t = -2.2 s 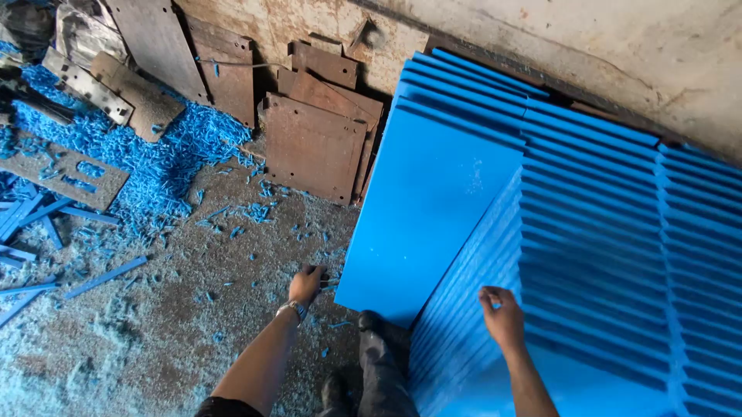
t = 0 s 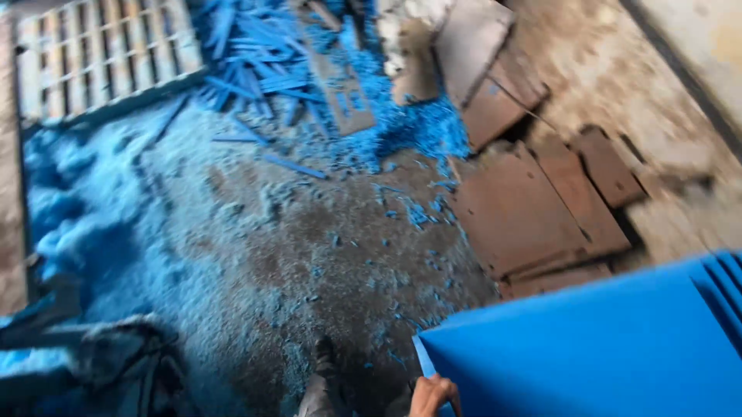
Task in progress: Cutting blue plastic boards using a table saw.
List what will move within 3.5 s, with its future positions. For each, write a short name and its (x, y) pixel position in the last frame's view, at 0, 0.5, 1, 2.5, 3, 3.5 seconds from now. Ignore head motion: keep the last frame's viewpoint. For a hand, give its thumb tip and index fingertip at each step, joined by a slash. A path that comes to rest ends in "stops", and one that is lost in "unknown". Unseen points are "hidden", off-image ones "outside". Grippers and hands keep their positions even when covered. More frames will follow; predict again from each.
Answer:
blue plastic board: (568, 353) (295, 197) (36, 49) outside outside outside

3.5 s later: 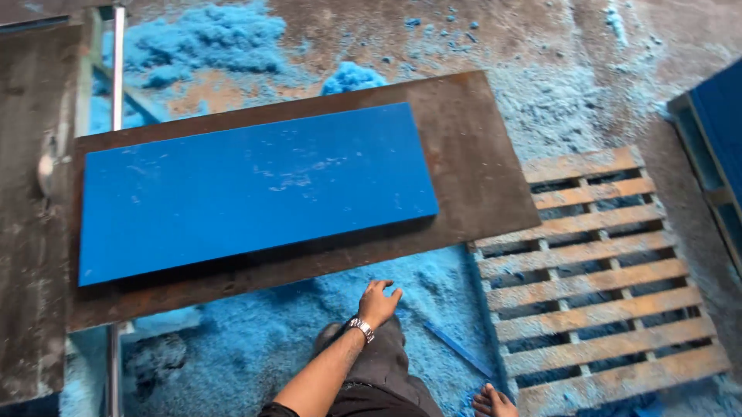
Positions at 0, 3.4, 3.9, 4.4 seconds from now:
blue plastic board: (257, 191) (257, 191) (257, 191) (244, 105)
rusty metal sliding saw table: (296, 197) (296, 197) (345, 149) (296, 102)
left hand: (398, 288)/(390, 280) (313, 122)/(316, 136) (328, 145)/(322, 156) (292, 106)/(293, 118)

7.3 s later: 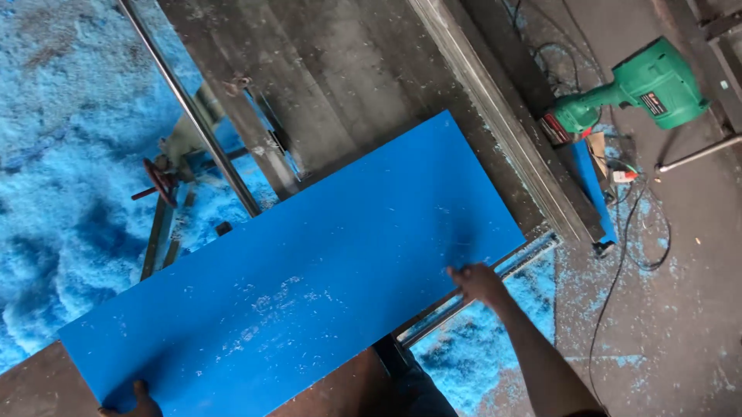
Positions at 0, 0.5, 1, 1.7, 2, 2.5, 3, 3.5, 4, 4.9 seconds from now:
blue plastic board: (296, 278) (343, 252) (284, 277) (332, 255) (329, 252) (336, 259) (335, 262) (331, 275) (332, 285) (350, 270)
rusty metal sliding saw table: (151, 371) outside outside outside outside outside outside outside outside outside
right hand: (448, 269)/(459, 286) (484, 132)/(502, 128) (495, 263)/(504, 267) (484, 250)/(484, 266) (486, 242)/(484, 259) (496, 242)/(492, 263) (491, 236)/(487, 256) (446, 294)/(449, 245) (452, 281)/(453, 240) (456, 272)/(457, 229)

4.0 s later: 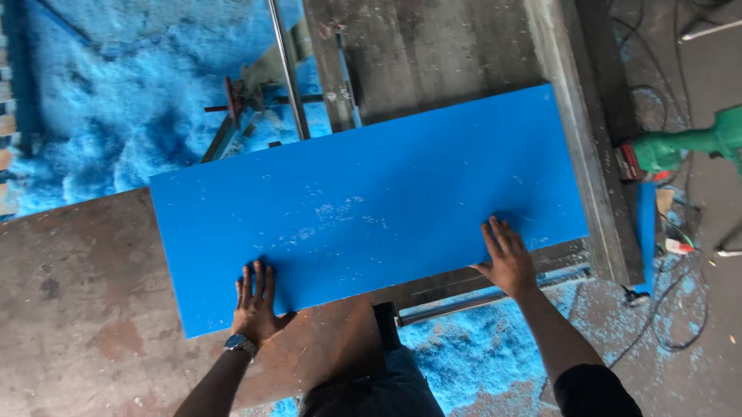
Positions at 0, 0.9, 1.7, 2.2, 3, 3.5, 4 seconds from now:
blue plastic board: (371, 211) (373, 202) (379, 189) (378, 184) (360, 186) (356, 159) (373, 122)
rusty metal sliding saw table: (133, 307) (121, 302) (118, 301) (115, 296) (145, 272) (141, 255) (120, 232)
left hand: (295, 311)/(270, 266) (297, 305)/(262, 264) (297, 297)/(262, 252) (295, 294)/(260, 247) (291, 286)/(257, 238) (288, 264)/(252, 217) (286, 236)/(253, 186)
right hand: (471, 265)/(486, 224) (479, 257)/(494, 215) (478, 250)/(493, 207) (479, 248)/(494, 204) (477, 238)/(495, 194) (477, 216)/(492, 169) (475, 189)/(489, 142)

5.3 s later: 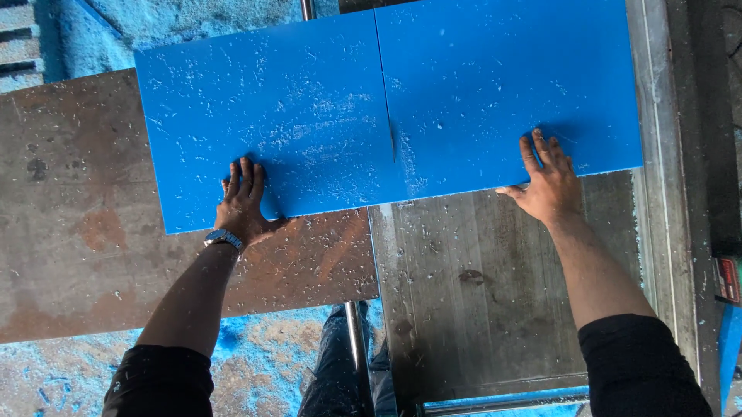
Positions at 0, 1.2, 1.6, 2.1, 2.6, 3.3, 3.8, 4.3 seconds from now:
blue plastic board: (388, 104) (259, 23) (261, 22) (255, 17) outside (294, 33) (267, 76) (230, 131)
rusty metal sliding saw table: (133, 197) (144, 127) (144, 114) (141, 109) (150, 112) stops
left hand: (290, 223)/(255, 167) (282, 121)/(247, 64) (274, 113)/(243, 56) (279, 106)/(248, 50) (294, 92)/(267, 43) outside (137, 77)/(151, 87) (168, 134)/(187, 145)
right hand: (500, 190)/(524, 138) (492, 98)/(513, 40) (517, 26)/(532, 1) unknown

